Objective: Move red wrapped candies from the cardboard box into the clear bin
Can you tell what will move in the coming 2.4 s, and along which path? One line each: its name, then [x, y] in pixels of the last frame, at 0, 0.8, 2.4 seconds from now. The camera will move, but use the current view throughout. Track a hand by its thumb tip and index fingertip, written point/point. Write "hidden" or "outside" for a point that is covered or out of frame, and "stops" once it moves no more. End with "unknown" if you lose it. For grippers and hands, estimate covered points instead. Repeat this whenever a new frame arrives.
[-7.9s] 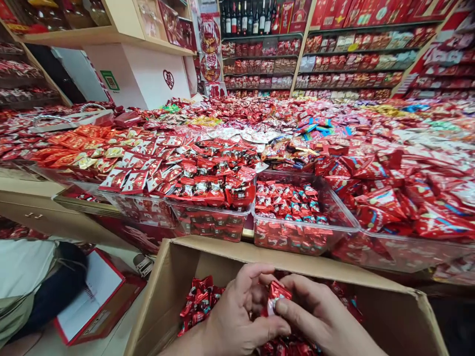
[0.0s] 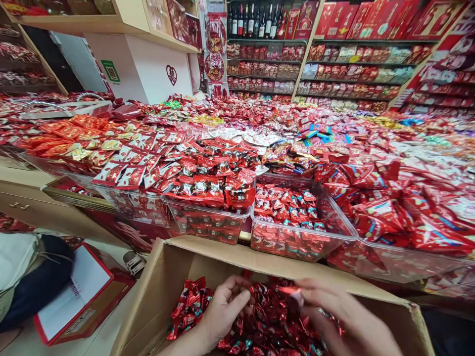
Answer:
red wrapped candy: hidden [246, 284] [234, 301]
left hand: [249, 290]/[250, 289] [248, 292]/[244, 293] [235, 307]/[239, 301]
right hand: [308, 314]/[296, 297] [286, 230]/[282, 233] unknown

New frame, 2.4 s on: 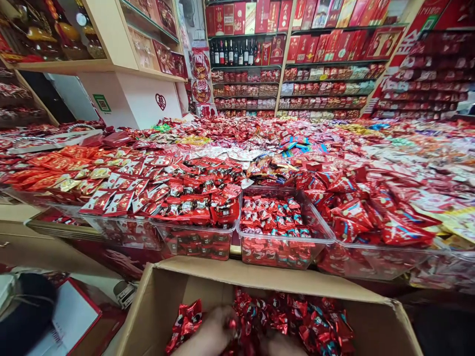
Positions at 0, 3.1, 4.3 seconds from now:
red wrapped candy: hidden [252, 337] [256, 325]
left hand: [233, 330]/[238, 324] [256, 350]/[258, 317] [259, 333]/[261, 310]

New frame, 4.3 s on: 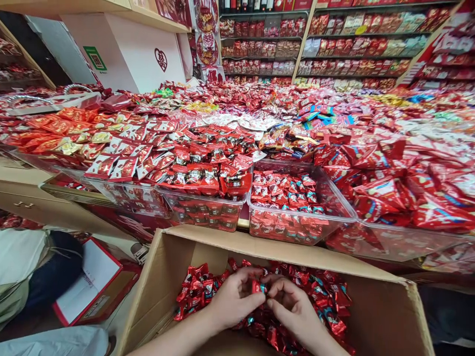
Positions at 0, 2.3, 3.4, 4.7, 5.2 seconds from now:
red wrapped candy: hidden hidden [259, 292] [252, 279] [255, 298]
left hand: [262, 295]/[264, 276] [239, 306]/[245, 293] [262, 298]/[261, 280] [257, 298]/[255, 281] [254, 315]/[256, 299]
right hand: [268, 300]/[272, 300] [286, 180]/[286, 182] [263, 287]/[265, 283] [256, 280]/[261, 288] [259, 299]/[262, 304]

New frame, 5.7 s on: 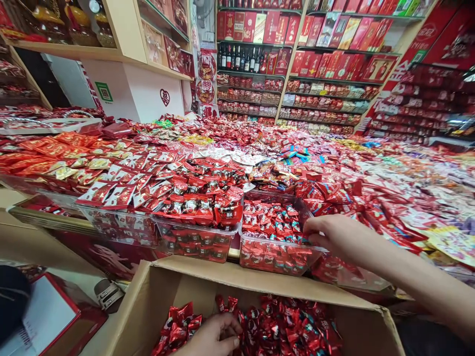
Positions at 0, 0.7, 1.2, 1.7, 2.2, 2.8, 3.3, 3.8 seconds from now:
left hand: [236, 344]/[241, 338] [238, 345]/[240, 340] [239, 345]/[239, 341] [234, 350]/[238, 342] [230, 350]/[237, 343] outside [252, 332]/[252, 323] [251, 335]/[248, 337]
right hand: [312, 234]/[311, 239] [311, 241]/[312, 251] [315, 249]/[318, 253] [317, 243]/[319, 252] [307, 229]/[304, 233] outside [260, 317]/[263, 319] [255, 321]/[253, 324]

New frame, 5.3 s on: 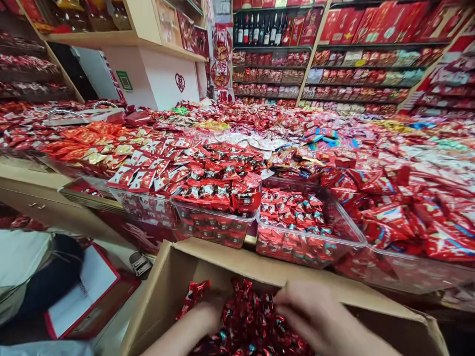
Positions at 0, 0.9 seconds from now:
right hand: [284, 302]/[276, 304] [265, 305]/[271, 302]

